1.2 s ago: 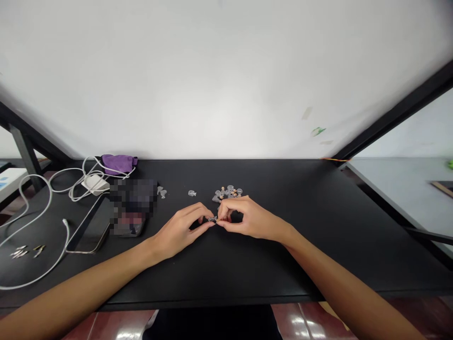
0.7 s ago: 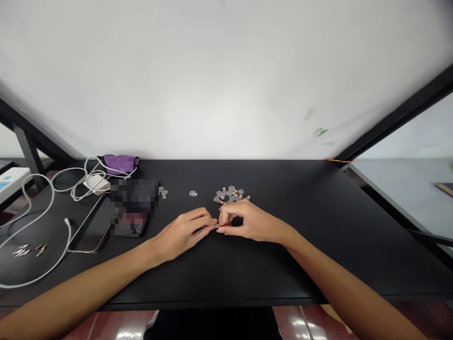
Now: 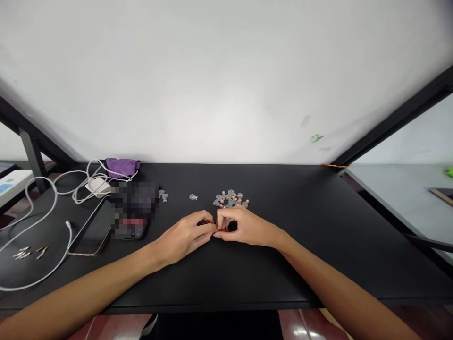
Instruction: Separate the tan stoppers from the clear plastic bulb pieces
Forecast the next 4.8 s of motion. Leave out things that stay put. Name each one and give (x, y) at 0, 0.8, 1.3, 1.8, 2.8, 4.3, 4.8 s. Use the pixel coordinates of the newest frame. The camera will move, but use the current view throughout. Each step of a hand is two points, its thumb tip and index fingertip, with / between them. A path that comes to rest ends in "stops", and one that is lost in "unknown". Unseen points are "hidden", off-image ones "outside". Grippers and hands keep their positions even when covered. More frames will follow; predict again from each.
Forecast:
clear plastic bulb piece: (214, 231) (217, 225) (221, 214) (220, 214) hidden hidden hidden
clear plastic bulb piece: (193, 196) (193, 196) (193, 196) (193, 197) (215, 213) (217, 220) (213, 219)
left hand: (212, 234)/(216, 239) (216, 224)/(220, 225) (219, 221)/(224, 217) (192, 202)/(203, 191) (214, 217)/(218, 211) (210, 227)/(220, 213) (210, 223)/(218, 216)
right hand: (215, 238)/(223, 234) (233, 216)/(236, 213) (259, 238)/(255, 231) (256, 229)/(257, 229) (222, 214)/(221, 216) (222, 221)/(216, 231) (221, 222)/(214, 227)

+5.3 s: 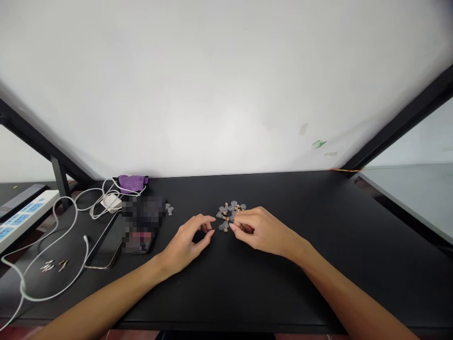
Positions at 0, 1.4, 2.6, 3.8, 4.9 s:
left hand: (211, 232)/(216, 222) (230, 241)/(225, 202) (210, 186)/(219, 186) (204, 179)/(199, 198) (196, 179)/(213, 177)
right hand: (233, 226)/(251, 234) (237, 234)/(245, 198) (227, 182)/(216, 191) (231, 184)/(220, 192) (234, 186)/(223, 187)

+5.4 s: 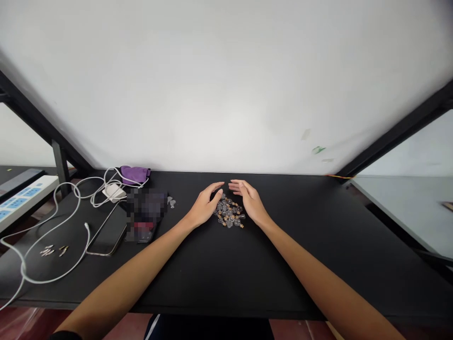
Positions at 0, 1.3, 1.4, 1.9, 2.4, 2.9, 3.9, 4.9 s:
pile of clear bulbs with tan stoppers: (229, 212) (221, 213) (220, 212) (224, 217) (221, 215) (217, 215) (217, 216) (216, 210)
clear plastic bulb piece: hidden hidden hidden hidden hidden (219, 208) (219, 209) (247, 236)
small tan stopper: hidden hidden hidden hidden hidden hidden (222, 205) (261, 222)
left hand: (223, 190)/(227, 183) (229, 231)/(225, 193) (225, 229)/(223, 194) (226, 225)/(228, 208) (214, 208)/(216, 210) (224, 213)/(219, 203) (222, 212)/(226, 207) (245, 239)/(251, 226)
right hand: (239, 181)/(231, 182) (226, 194)/(218, 193) (223, 194)/(215, 194) (229, 206)/(230, 207) (226, 214)/(231, 215) (221, 204)/(220, 198) (224, 205)/(229, 212) (263, 227)/(263, 221)

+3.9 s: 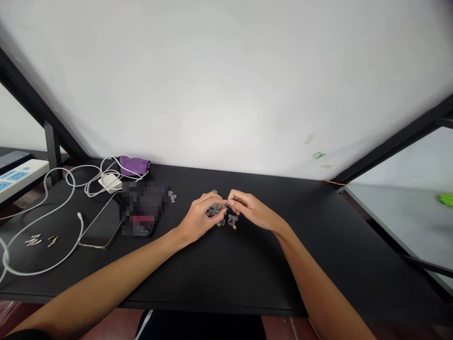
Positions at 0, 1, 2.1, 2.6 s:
clear plastic bulb piece: (222, 206) (248, 234) stops
small tan stopper: (227, 202) (261, 220) (260, 224) (260, 224)
left hand: (225, 209)/(230, 204) (247, 237)/(253, 225) (226, 211)/(228, 206) (226, 211)/(228, 211)
right hand: (228, 202)/(233, 210) (264, 227)/(264, 221) (236, 197)/(238, 200) (230, 204)/(234, 209)

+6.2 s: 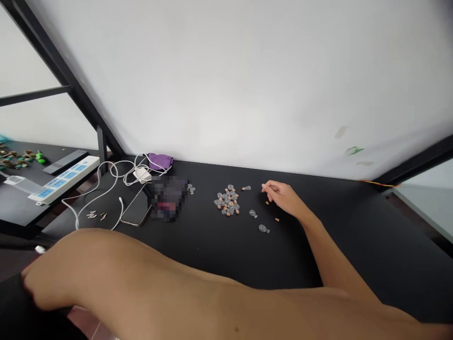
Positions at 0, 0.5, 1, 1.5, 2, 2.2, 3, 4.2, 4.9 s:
clear plastic bulb piece: (246, 188) (246, 188) (246, 188) (246, 188) (246, 188) (246, 188) (252, 184) (242, 190) (254, 220)
small tan stopper: hidden hidden hidden hidden hidden hidden hidden (256, 187) (280, 213)
right hand: (263, 185)/(265, 194) (262, 185)/(265, 194) (265, 185)/(265, 193) (263, 185)/(264, 193) (263, 185)/(265, 194) (263, 184)/(265, 192) (253, 186)/(248, 181) (256, 187)/(260, 192) (281, 217)/(281, 216)

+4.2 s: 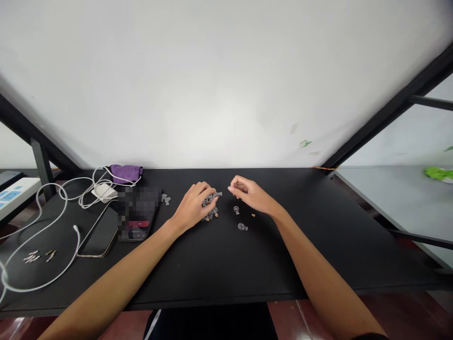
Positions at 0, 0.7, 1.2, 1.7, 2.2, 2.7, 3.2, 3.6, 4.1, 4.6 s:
clear plastic bulb piece: (217, 195) (231, 223) (231, 223) (231, 223) (231, 223) (235, 250) (233, 227) stops
clear plastic bulb piece: hidden hidden hidden hidden hidden hidden hidden (209, 208) (213, 195) (217, 199)
small tan stopper: (229, 189) (254, 210) stops
left hand: (216, 197)/(217, 195) (229, 227)/(229, 221) (223, 209)/(223, 207) (201, 188)/(205, 188) (205, 188)/(209, 189) (201, 184)/(206, 191) (203, 185)/(206, 188) (202, 185)/(205, 193) (215, 197)/(215, 195) (219, 201)/(218, 201)
right hand: (229, 188)/(234, 193) (255, 214)/(255, 212) (242, 203)/(244, 204) (230, 215)/(232, 215) (218, 204)/(223, 207) (239, 259)/(237, 248) (233, 231)/(230, 228) (208, 212)/(210, 209) (215, 193)/(217, 192) (222, 197)/(222, 197)

